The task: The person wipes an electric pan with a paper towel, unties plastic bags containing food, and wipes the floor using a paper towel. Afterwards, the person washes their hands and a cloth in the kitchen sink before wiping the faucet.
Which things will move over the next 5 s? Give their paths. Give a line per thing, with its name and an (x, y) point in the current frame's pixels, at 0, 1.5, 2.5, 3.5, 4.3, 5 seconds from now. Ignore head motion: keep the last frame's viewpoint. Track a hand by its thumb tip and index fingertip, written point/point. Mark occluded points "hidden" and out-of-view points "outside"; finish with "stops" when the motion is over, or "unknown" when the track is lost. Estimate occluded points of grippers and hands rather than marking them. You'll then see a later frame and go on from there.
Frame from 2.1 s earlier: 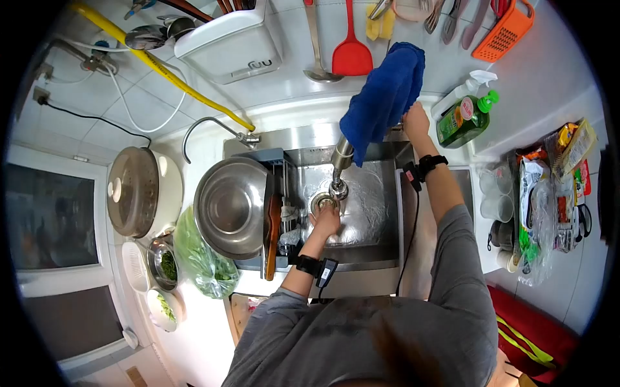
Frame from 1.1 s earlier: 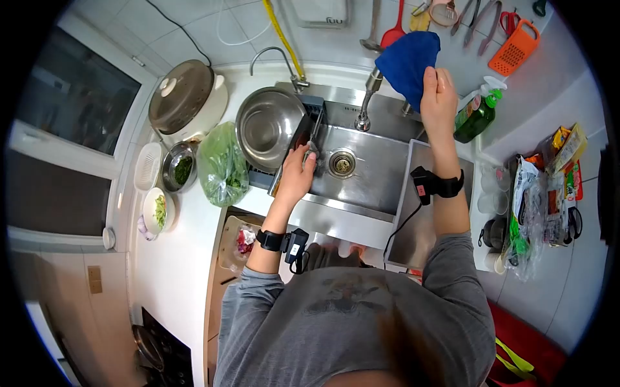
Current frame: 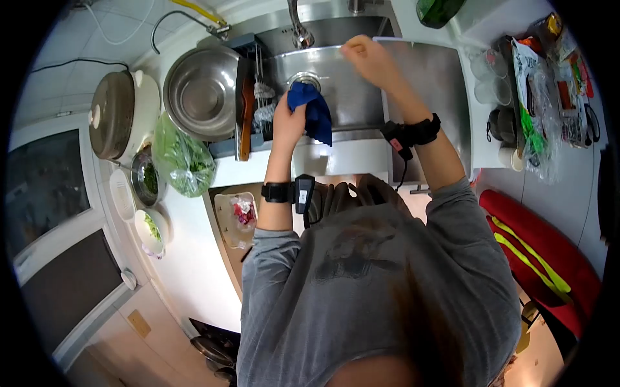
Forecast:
blue cloth: (312, 109) (312, 80) (331, 92) (323, 80) (321, 84) (325, 88)
left hand: (304, 94)/(303, 89) (309, 82)/(307, 77) (312, 85)/(323, 85) (301, 80)/(311, 75) (311, 79)/(323, 82) (343, 98)/(328, 75)
right hand: (343, 47)/(347, 47) (313, 71)/(314, 72) (340, 71)/(348, 74) (332, 67)/(334, 68) (308, 90)/(317, 90) (319, 76)/(322, 79)

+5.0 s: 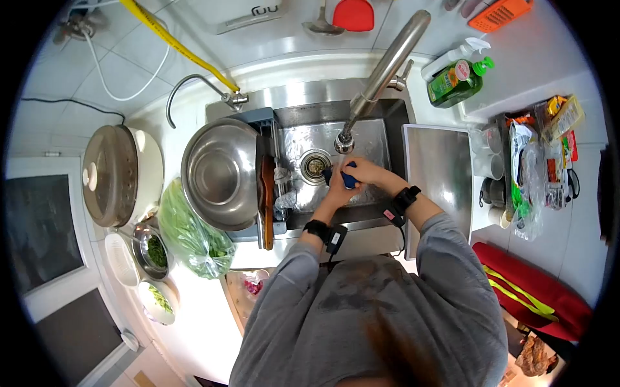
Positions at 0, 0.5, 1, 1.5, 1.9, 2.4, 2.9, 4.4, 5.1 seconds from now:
blue cloth: (346, 176) (349, 160) (347, 162) (346, 158) (350, 177) (340, 181) (335, 182) (345, 185) hidden
left hand: (360, 184)/(345, 160) (344, 172)/(338, 158) (337, 172)/(336, 155) (340, 167)/(340, 146) (350, 183)/(357, 166) (349, 173)/(340, 168) (324, 167)/(330, 167) (330, 153)/(336, 160) (353, 161)/(344, 170)
right hand: (342, 165)/(342, 166) (391, 120)/(397, 109) (403, 70)/(407, 72) (397, 67)/(400, 61) (357, 146)/(347, 156) (346, 165)/(337, 166) (336, 162)/(337, 168) (334, 178)/(339, 185) (326, 213)/(328, 206)

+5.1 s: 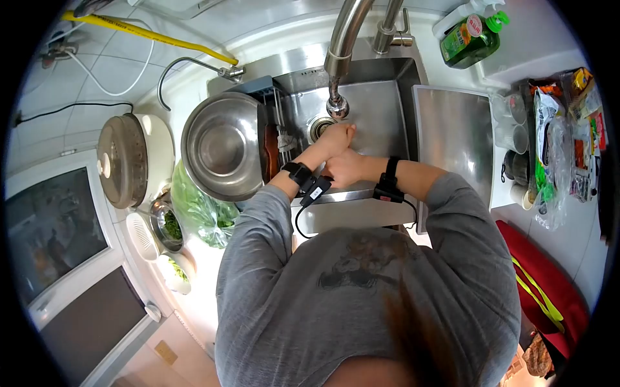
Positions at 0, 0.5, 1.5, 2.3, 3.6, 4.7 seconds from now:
blue cloth: hidden hidden (323, 171) (383, 200) (400, 58) (324, 48)
left hand: (356, 126)/(349, 136) (349, 124)/(344, 132) (292, 147)/(286, 137) (301, 160)/(302, 155) (359, 120)/(357, 121) (311, 128)/(313, 127)
right hand: (329, 181)/(332, 174) (333, 181)/(329, 171) (340, 171)/(326, 151) (392, 211)/(391, 215) (416, 52)/(418, 44) (303, 57)/(308, 45)

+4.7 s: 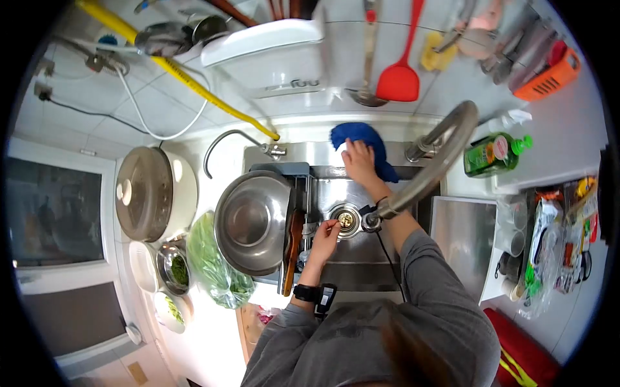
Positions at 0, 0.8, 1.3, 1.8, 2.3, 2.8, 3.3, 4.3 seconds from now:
blue cloth: (362, 145) (347, 171) (325, 263) (323, 273) (323, 275) (288, 258) (328, 223) (325, 259)
left hand: (337, 222)/(338, 221) (327, 226)/(321, 213) (324, 256)/(322, 239) (308, 282)/(306, 270) (291, 263)/(312, 245) (319, 298)/(318, 290) (336, 263)/(337, 242) (337, 256)/(354, 233)
right hand: (342, 151)/(348, 138) (349, 211)/(347, 198) (335, 267)/(326, 262) (349, 299)/(337, 286) (305, 279)/(303, 255) (346, 246)/(332, 235) (350, 273)/(346, 263) (328, 285)/(320, 264)

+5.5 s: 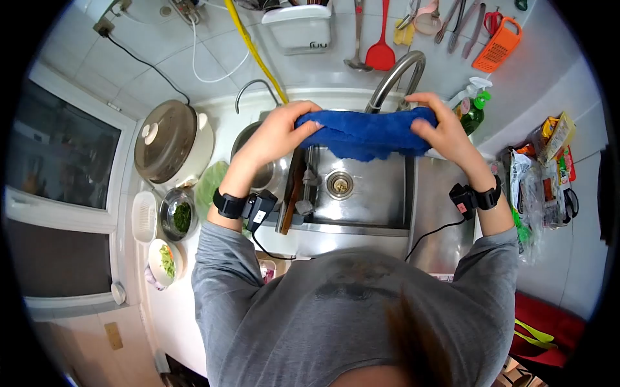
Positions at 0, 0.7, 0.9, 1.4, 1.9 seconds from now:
blue cloth: (366, 133) (395, 83) (395, 89) (398, 82) (398, 82)
left hand: (320, 122)/(319, 115) (385, 64)/(381, 57) (388, 73)/(383, 69) (378, 99)/(376, 88) (407, 197)/(403, 189)
right hand: (412, 123)/(411, 100) (436, 68)/(437, 57) (424, 56)/(420, 47) (464, 100)/(463, 92) (507, 238)/(509, 229)

